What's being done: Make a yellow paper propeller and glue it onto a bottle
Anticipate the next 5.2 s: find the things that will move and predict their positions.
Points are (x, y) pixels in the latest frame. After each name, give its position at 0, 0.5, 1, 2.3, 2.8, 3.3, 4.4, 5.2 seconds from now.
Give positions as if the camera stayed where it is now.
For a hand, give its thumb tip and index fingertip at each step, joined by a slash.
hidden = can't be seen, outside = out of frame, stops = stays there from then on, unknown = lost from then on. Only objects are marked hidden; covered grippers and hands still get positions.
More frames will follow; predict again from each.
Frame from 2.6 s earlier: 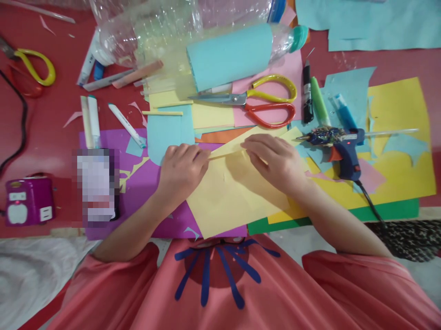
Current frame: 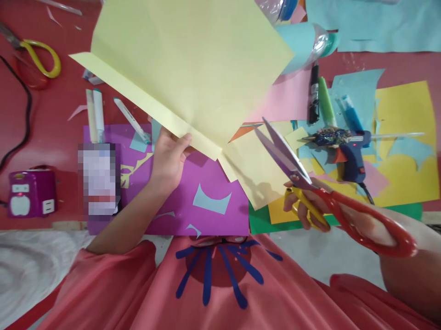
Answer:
pale yellow paper sheet: (189, 64) (203, 70) (207, 70) (197, 71) (210, 77) (205, 76) (233, 84) (222, 86)
scissors with red and yellow handles: hidden (288, 194) hidden (275, 196) (276, 198) (270, 196) (277, 198) (269, 196)
left hand: (191, 132)/(192, 124) (200, 139)/(198, 130) (202, 143)/(196, 129) (197, 138)/(195, 126) (210, 148)/(204, 133) (209, 149)/(205, 135) (205, 148)/(201, 135) (207, 153)/(204, 136)

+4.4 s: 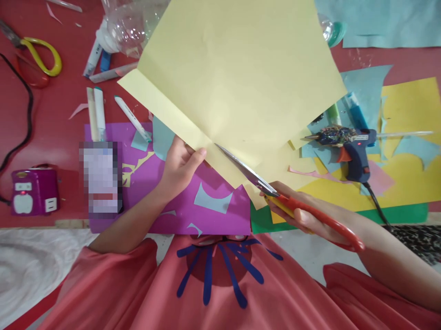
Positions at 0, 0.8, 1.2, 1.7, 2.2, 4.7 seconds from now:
pale yellow paper sheet: (236, 81) (225, 84) (228, 85) (234, 97) (230, 102) hidden
scissors with red and yellow handles: (280, 197) (271, 195) (270, 195) (279, 196) (274, 195) (267, 195)
left hand: (207, 147)/(202, 133) (209, 152)/(206, 134) (209, 149)/(210, 134) (203, 142)/(201, 138) (212, 149)/(208, 142) unknown
right hand: (282, 216)/(270, 210) (280, 211)/(261, 207) (273, 210)/(257, 203) (282, 213)/(268, 207) (281, 210)/(272, 211) (274, 214)/(261, 208)

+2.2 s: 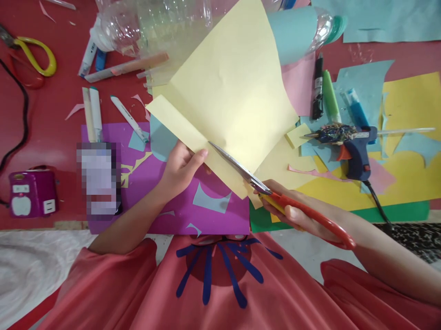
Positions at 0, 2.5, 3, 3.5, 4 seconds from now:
pale yellow paper sheet: (227, 101) hidden (237, 116) (239, 116) (241, 115)
scissors with red and yellow handles: (273, 195) (266, 195) (262, 192) stops
right hand: (280, 211)/(271, 211) (273, 214)/(260, 207) (267, 210)/(256, 207) (261, 208)/(252, 201) (266, 205)/(257, 203)

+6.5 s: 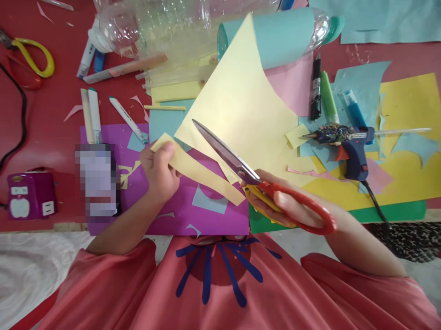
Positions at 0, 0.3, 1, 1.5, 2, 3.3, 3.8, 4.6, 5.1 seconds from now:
scissors with red and yellow handles: (263, 171) (269, 162) (237, 129) stops
pale yellow paper strip: (200, 171) (197, 167) (213, 166) (223, 164) (250, 152) stops
left hand: (172, 140)/(172, 164) (164, 140)/(165, 160) (192, 133)/(183, 151) (219, 156)/(208, 157) (218, 160)/(213, 155) (216, 157)/(207, 149) (218, 157)/(218, 153) (216, 155)/(214, 150) (217, 156)/(218, 147)

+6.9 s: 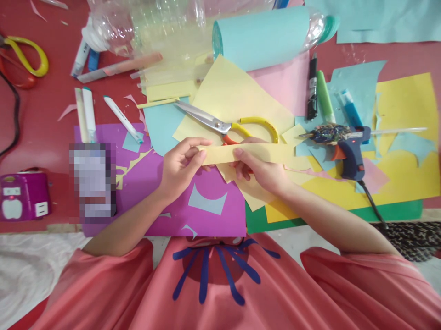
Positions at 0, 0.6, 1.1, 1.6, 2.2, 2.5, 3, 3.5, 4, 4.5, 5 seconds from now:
pale yellow paper strip: (246, 152) (247, 148) (248, 151) (247, 153) (238, 146) (227, 148) (211, 160) (213, 161) (215, 153) stops
left hand: (208, 151)/(211, 146) (207, 153)/(201, 147) (203, 153)/(208, 157) (208, 154)/(205, 132) (213, 148)/(213, 149) (213, 147)/(214, 147) (217, 159)/(221, 153) (217, 160)/(222, 155) (216, 156)/(212, 145) (212, 154)/(212, 146) (212, 157)/(215, 149)
right hand: (228, 147)/(238, 157) (231, 144)/(241, 155) (234, 142)/(242, 154) (234, 146)/(240, 157) (223, 156)/(230, 163) (231, 147)/(231, 150) (228, 153)/(232, 162) (229, 153)/(237, 164) (230, 150)/(239, 163) (231, 151)/(239, 165) (232, 148)/(239, 158)

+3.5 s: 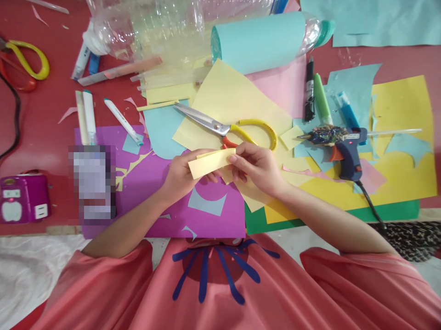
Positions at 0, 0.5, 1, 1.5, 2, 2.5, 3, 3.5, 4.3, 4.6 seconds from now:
pale yellow paper strip: (212, 162) (214, 155) (214, 156) (215, 158) (212, 154) (211, 152) (210, 151) (211, 151) (224, 168) (225, 174)
left hand: (217, 162)/(221, 156) (215, 158)/(211, 147) (211, 156)/(212, 148) (211, 159)/(214, 151) (209, 154)/(209, 147) (207, 153)/(209, 145) (208, 148)/(205, 141) (201, 145)/(189, 132) (214, 165)/(209, 167) (217, 171)/(219, 176)
right hand: (228, 155)/(236, 165) (229, 152)/(237, 164) (230, 153)/(238, 167) (231, 150)/(238, 160) (227, 151)/(232, 154) (227, 155)/(231, 157) (228, 156)/(223, 154) (229, 156)/(223, 154) (229, 158)/(230, 154) (226, 163)/(223, 147)

